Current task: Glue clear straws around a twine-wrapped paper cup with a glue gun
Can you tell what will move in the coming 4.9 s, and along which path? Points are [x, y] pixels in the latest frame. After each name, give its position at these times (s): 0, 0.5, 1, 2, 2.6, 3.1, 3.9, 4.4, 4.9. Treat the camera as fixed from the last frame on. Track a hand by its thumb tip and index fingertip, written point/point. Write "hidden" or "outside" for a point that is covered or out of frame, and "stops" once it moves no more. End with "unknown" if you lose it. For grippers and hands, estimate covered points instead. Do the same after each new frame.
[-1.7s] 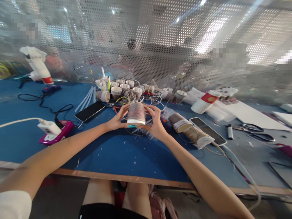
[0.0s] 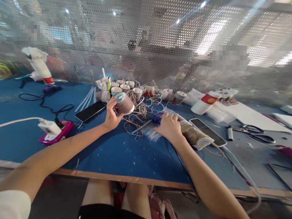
blue hot glue gun: [158, 119] [164, 111] [156, 116] [155, 117] [158, 115] [156, 119] [164, 124] stops
left hand: [126, 112]/[116, 103] [125, 110]/[110, 98] [127, 112]/[114, 98] [129, 113]/[116, 99] [128, 116]/[116, 100] [129, 115]/[120, 99] stops
right hand: [155, 124]/[160, 115] [158, 114]/[159, 113] [144, 118]/[147, 123] [140, 117]/[146, 121] [143, 114]/[150, 122] [154, 121]/[158, 106] [148, 118]/[149, 113] [143, 123]/[141, 116] unknown

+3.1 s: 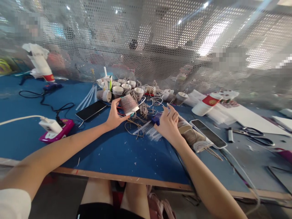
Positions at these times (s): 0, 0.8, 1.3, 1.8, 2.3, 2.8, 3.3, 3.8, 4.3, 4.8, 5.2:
twine-wrapped paper cup: [129, 105] [129, 105] [130, 105] [130, 106] [132, 107] [137, 115] [137, 116] [130, 107] [128, 104] [123, 100] [124, 100]
blue hot glue gun: [157, 120] [166, 125] [166, 125] [166, 125] [166, 125] [166, 125] [166, 125] [166, 125] [166, 125] [157, 120] [164, 112]
left hand: [130, 115]/[121, 99] [131, 116]/[122, 99] [131, 116]/[122, 100] [131, 117]/[122, 101] [131, 119]/[123, 101] [130, 128]/[132, 105] [133, 125]/[133, 105] [130, 115]/[125, 100] [129, 115]/[120, 98] [126, 110]/[112, 97] [127, 110]/[114, 96]
right hand: [155, 122]/[160, 106] [150, 118]/[150, 113] [144, 124]/[142, 117] unknown

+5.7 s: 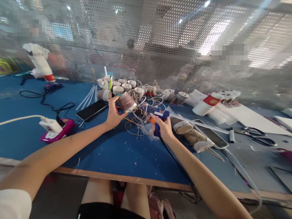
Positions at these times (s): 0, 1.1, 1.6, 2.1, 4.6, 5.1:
blue hot glue gun: [158, 116] [153, 119] [156, 116] [159, 114] [163, 123] [163, 123]
right hand: [151, 113]/[150, 120] [142, 120]/[148, 125] [145, 117]/[151, 123] [153, 116]/[157, 119] [145, 123]/[147, 124] [161, 111]/[162, 113]

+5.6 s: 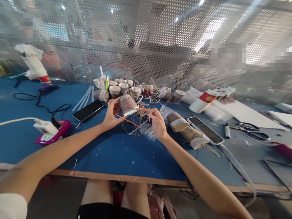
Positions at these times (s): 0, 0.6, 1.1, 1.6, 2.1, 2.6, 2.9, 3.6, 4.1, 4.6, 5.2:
twine-wrapped paper cup: [129, 105] [133, 110] [134, 115] [129, 107] [129, 106] [135, 116] [125, 103] [122, 101] [125, 103] stops
blue hot glue gun: [153, 119] [153, 119] [153, 119] [153, 119] [153, 119] [153, 119] [153, 119] [164, 109] [150, 117] [150, 117] [153, 114]
left hand: [127, 116]/[120, 99] [128, 121]/[126, 101] [130, 126]/[131, 105] [129, 118]/[121, 101] [128, 118]/[120, 101] [130, 126]/[131, 106] [127, 114]/[117, 99] [126, 111]/[114, 98] [125, 113]/[115, 99] [125, 113]/[116, 99] [127, 114]/[116, 99]

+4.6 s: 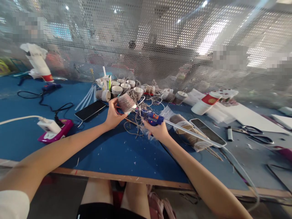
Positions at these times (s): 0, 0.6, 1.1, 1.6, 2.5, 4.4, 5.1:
twine-wrapped paper cup: [126, 103] [127, 104] [126, 104] [126, 104] [130, 105] [131, 108] [123, 101]
blue hot glue gun: [152, 118] [155, 115] [158, 116] [163, 124] [163, 124] [163, 124] [154, 119]
left hand: [127, 113]/[118, 99] [129, 115]/[118, 100] [128, 113]/[120, 99] [128, 113]/[119, 98] [129, 117]/[122, 99] [132, 119]/[124, 102] [125, 109]/[116, 95]
right hand: [140, 120]/[145, 122] [142, 116]/[150, 122] [152, 117]/[160, 110] [139, 132]/[140, 125] unknown

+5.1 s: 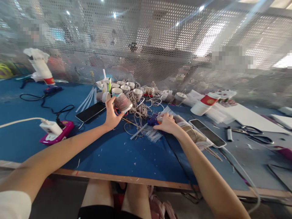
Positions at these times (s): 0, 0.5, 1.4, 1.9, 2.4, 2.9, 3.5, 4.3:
twine-wrapped paper cup: [123, 103] [123, 104] [126, 106] [126, 106] [127, 106] [124, 104] [126, 106] [128, 108]
blue hot glue gun: [154, 120] [162, 112] [155, 120] [158, 118] [158, 116] [158, 118] [163, 122] [163, 122]
left hand: [125, 111]/[116, 97] [128, 112]/[117, 98] [127, 115]/[120, 100] [127, 116]/[119, 100] [129, 117]/[119, 101] [127, 113]/[116, 96] [129, 116]/[120, 99] [129, 118]/[121, 101]
right hand: [152, 126]/[160, 117] [157, 115]/[160, 117] [141, 120]/[148, 127] [144, 117]/[151, 125] [146, 115]/[153, 124] [153, 119]/[162, 107] [141, 126]/[140, 121] [143, 127]/[142, 123]

